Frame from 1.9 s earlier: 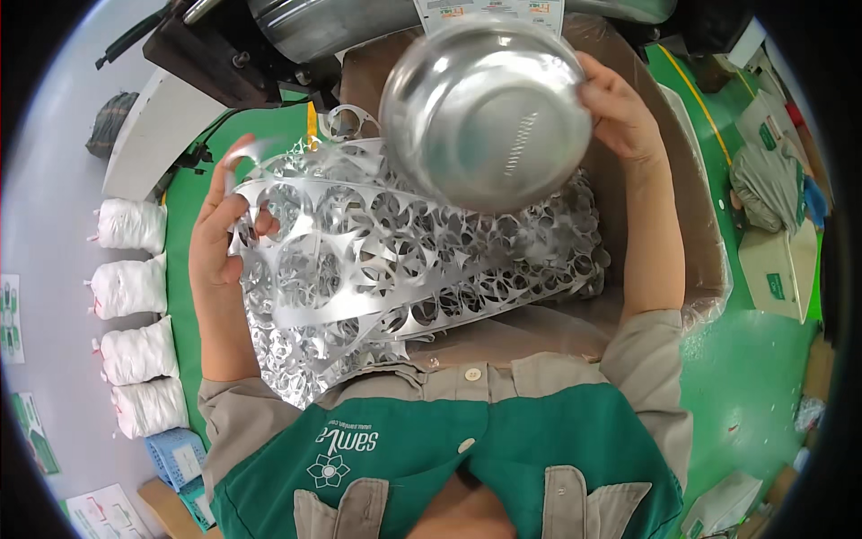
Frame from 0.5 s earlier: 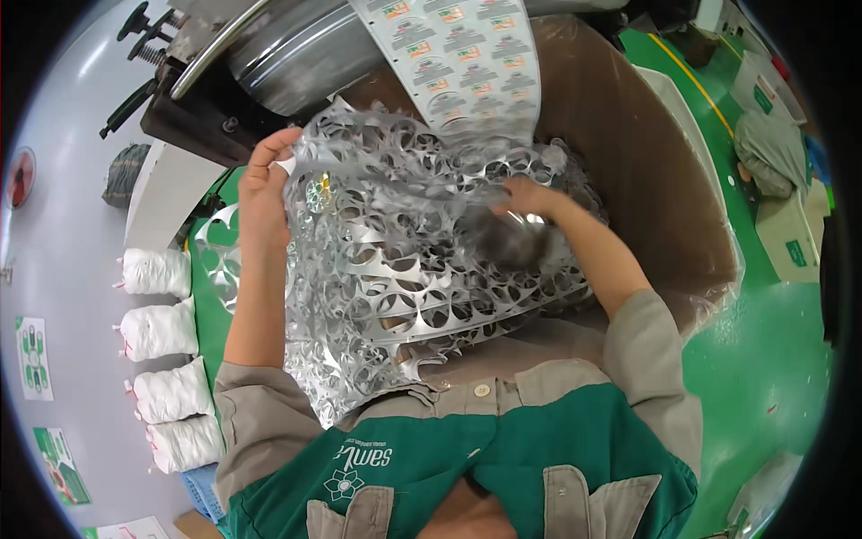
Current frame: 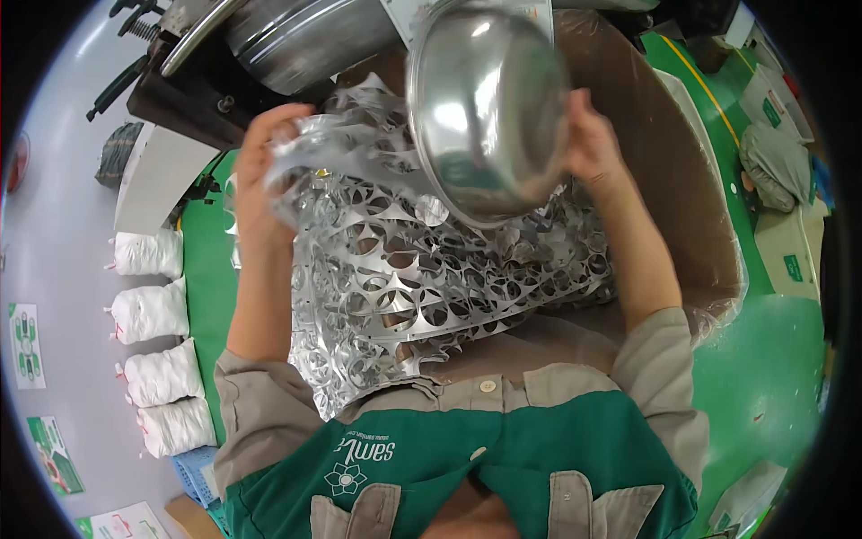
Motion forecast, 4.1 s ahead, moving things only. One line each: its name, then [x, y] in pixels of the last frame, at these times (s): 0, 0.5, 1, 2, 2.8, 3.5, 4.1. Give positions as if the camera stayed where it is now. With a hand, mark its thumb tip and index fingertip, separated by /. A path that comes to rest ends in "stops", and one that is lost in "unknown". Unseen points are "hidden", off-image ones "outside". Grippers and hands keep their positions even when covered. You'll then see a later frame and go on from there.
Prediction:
stainless steel bowl: [488, 115] [509, 185] [546, 216] [446, 108] [464, 209] [542, 216] [538, 87]
perforated silver foil strip: [370, 202] [386, 254] [432, 277] [393, 287] [307, 311] [376, 271] [409, 242]
left hand: [282, 136]/[299, 120] [290, 241]/[302, 209] [414, 347]/[429, 322] [235, 371]/[217, 339] [106, 358]/[95, 338] [232, 295]/[233, 222] [328, 208]/[359, 181]
right hand: [554, 112]/[524, 110] [554, 162]/[533, 145] [550, 225]/[552, 203] [538, 85]/[503, 79] [540, 156]/[521, 145] [531, 189]/[531, 158] [571, 83]/[571, 67]

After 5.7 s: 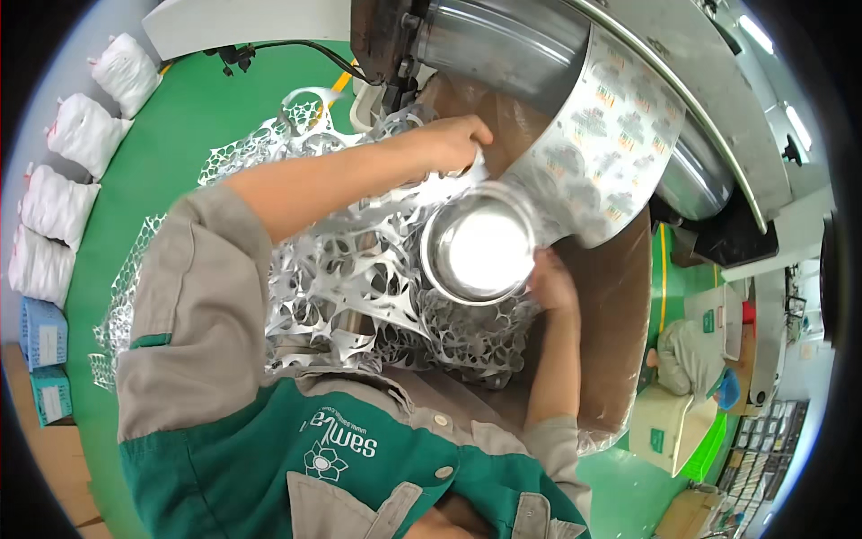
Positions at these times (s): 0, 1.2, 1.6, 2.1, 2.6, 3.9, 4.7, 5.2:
stainless steel bowl: [481, 244] [596, 246] [472, 304] [470, 283] [544, 187] [497, 209] [533, 280] [533, 245]
perforated silver foil strip: [370, 256] [419, 245] [428, 233] [427, 213] [407, 254] [302, 265] [314, 221] [400, 287]
left hand: [472, 157]/[481, 152] [431, 142]/[445, 130] [404, 139]/[427, 120] [381, 77]/[401, 57] [286, 154]/[281, 158] [184, 221]/[194, 223] [92, 231]/[102, 202] [352, 285]/[375, 281]
right hand: [549, 268]/[551, 263] [598, 241]/[582, 219] [492, 316]/[497, 301] [478, 295]/[486, 287] [597, 237]/[568, 208] [565, 229]/[543, 210] [526, 274]/[533, 258] [536, 241]/[547, 215]

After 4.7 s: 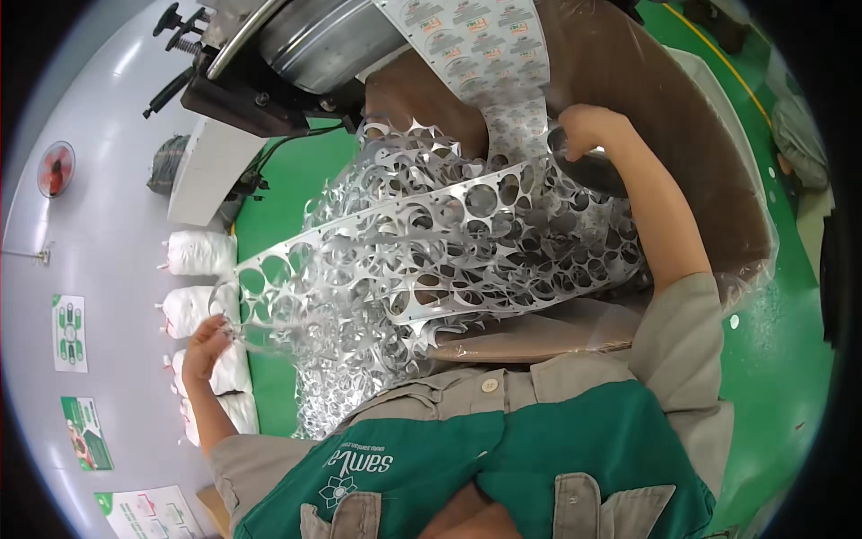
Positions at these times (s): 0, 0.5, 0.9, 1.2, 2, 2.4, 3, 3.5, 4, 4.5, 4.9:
stainless steel bowl: [590, 159] [527, 126] [539, 213] [589, 202] [538, 125] [556, 211] [510, 183] [505, 147] [570, 179] [560, 56] [578, 193]
perforated silver foil strip: [391, 243] [447, 244] [438, 252] [461, 239] [468, 228] [457, 242] [412, 228] [394, 245] [426, 263] [439, 223] [471, 250]
left hand: [224, 342]/[223, 323] [407, 267]/[420, 252] [395, 305]/[415, 296] [421, 318]/[439, 272] [403, 212]/[403, 192] [412, 260]/[406, 229] [321, 244]/[345, 229] [283, 286]/[288, 279] [290, 306]/[285, 276] [461, 326]/[485, 262] [444, 251]/[463, 224]
right hand: [577, 157]/[575, 140] [519, 121]/[517, 93] [532, 192]/[536, 177] [580, 185]/[576, 170] [553, 119]/[544, 105] [572, 212]/[573, 201] [573, 134]/[561, 126] [546, 103]/[526, 99] [556, 183]/[562, 160] [609, 61]/[577, 53] [577, 191]/[580, 169]

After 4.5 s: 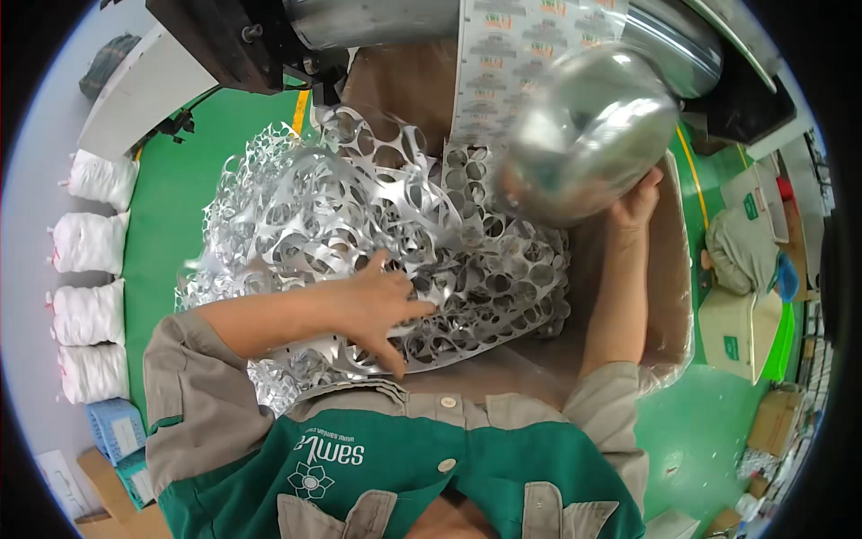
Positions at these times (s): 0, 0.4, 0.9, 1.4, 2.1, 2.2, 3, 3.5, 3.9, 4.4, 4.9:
stainless steel bowl: [587, 135] [518, 242] [493, 220] [522, 129] [529, 257] [521, 223] [497, 214] [477, 275] [578, 150] [514, 174] [490, 269]
perforated silver foil strip: [391, 249] [417, 287] [365, 231] [401, 279] [431, 304] [396, 284] [374, 267] [378, 246] [393, 273] [389, 259] [390, 260]
left hand: [393, 368]/[426, 303] [389, 282]/[414, 256] [242, 176]/[253, 151] [292, 273]/[326, 273] [396, 308]/[422, 221] [360, 263]/[390, 225] [354, 186]/[359, 171] [351, 159]/[355, 144] [404, 242]/[413, 208] [386, 126]/[399, 118] [352, 207]/[346, 167]
right hand: [633, 169]/[602, 138] [519, 240]/[528, 220] [538, 206]/[532, 184] [619, 147]/[590, 121] [517, 250]/[518, 227] [534, 212]/[531, 188] [552, 201]/[530, 172] [504, 284]/[503, 272] [618, 201]/[607, 188] [573, 171]/[560, 156] [509, 274]/[514, 260]

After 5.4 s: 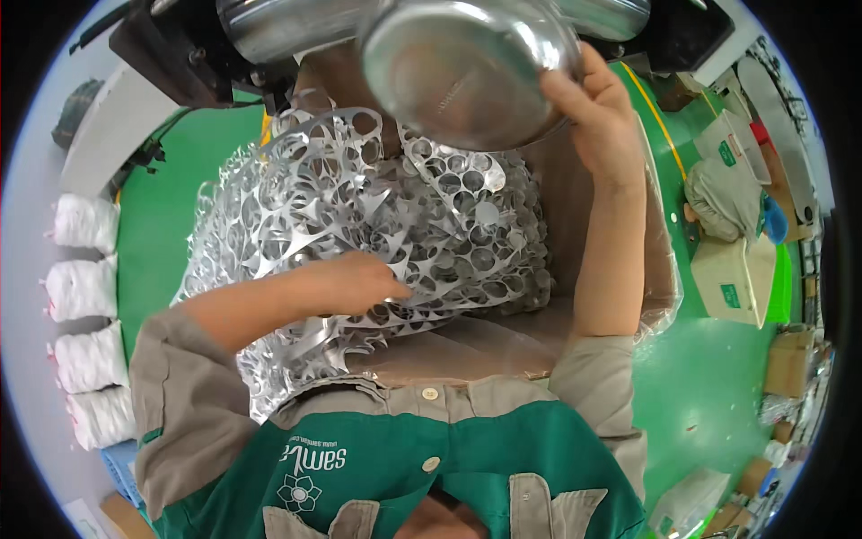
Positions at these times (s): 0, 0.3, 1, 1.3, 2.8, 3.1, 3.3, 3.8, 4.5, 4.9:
stainless steel bowl: [469, 70] [432, 201] [404, 187] [456, 240] [529, 143] [455, 234] [490, 215] [436, 246] [480, 233] [472, 191]
perforated silver foil strip: [397, 256] [294, 250] [329, 287] [322, 248] [336, 232] [340, 226] [335, 248] [338, 233] [360, 241] [327, 243]
left hand: [370, 299]/[405, 292] [139, 297]/[164, 286] [250, 283]/[254, 273] [172, 254]/[168, 269] [319, 119]/[317, 113] [343, 167]/[343, 120] [322, 189]/[339, 164] [305, 177]/[296, 132] [344, 292]/[347, 228] [366, 301]/[377, 251]
right hand: [554, 66]/[538, 48] [467, 179]/[458, 173] [465, 187]/[457, 174] [477, 256]/[472, 238] [511, 139]/[511, 127] [478, 254]/[480, 235] [491, 197]/[482, 177] [456, 248]/[459, 243] [496, 233]/[506, 217] [468, 189]/[472, 167]

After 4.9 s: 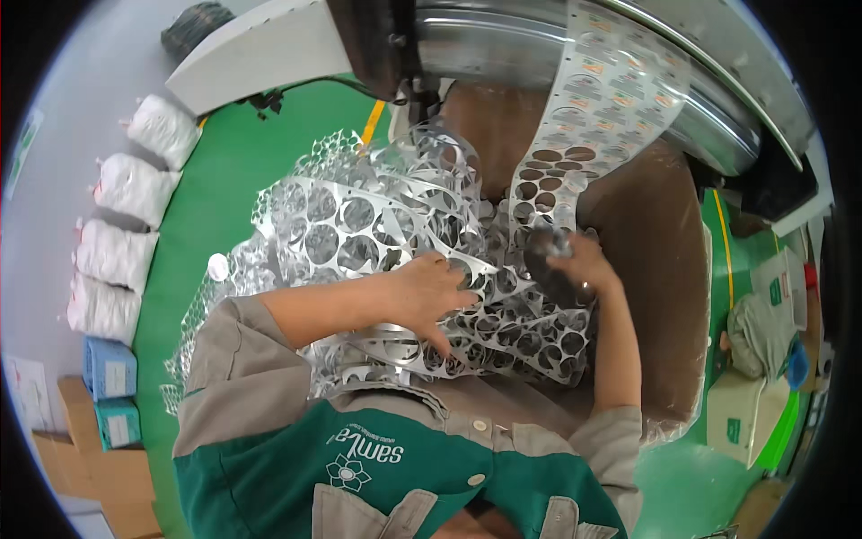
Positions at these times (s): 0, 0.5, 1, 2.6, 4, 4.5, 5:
stainless steel bowl: [555, 263] hidden hidden [558, 235] [515, 197] [556, 252] [553, 297]
perforated silver foil strip: [418, 263] [329, 279] [264, 300] [458, 274] [436, 288] [451, 279] [480, 265]
left hand: [445, 331]/[469, 289] [426, 311]/[437, 274] [160, 275]/[163, 260] [528, 236]/[521, 217] [387, 285]/[390, 285] [403, 326]/[411, 248] [379, 228]/[393, 197]
right hand: [554, 260]/[562, 240] [566, 305]/[568, 296] [584, 275]/[589, 266] [586, 237]/[586, 235] [597, 215]/[576, 204] [593, 262]/[580, 241] [565, 295]/[573, 286]

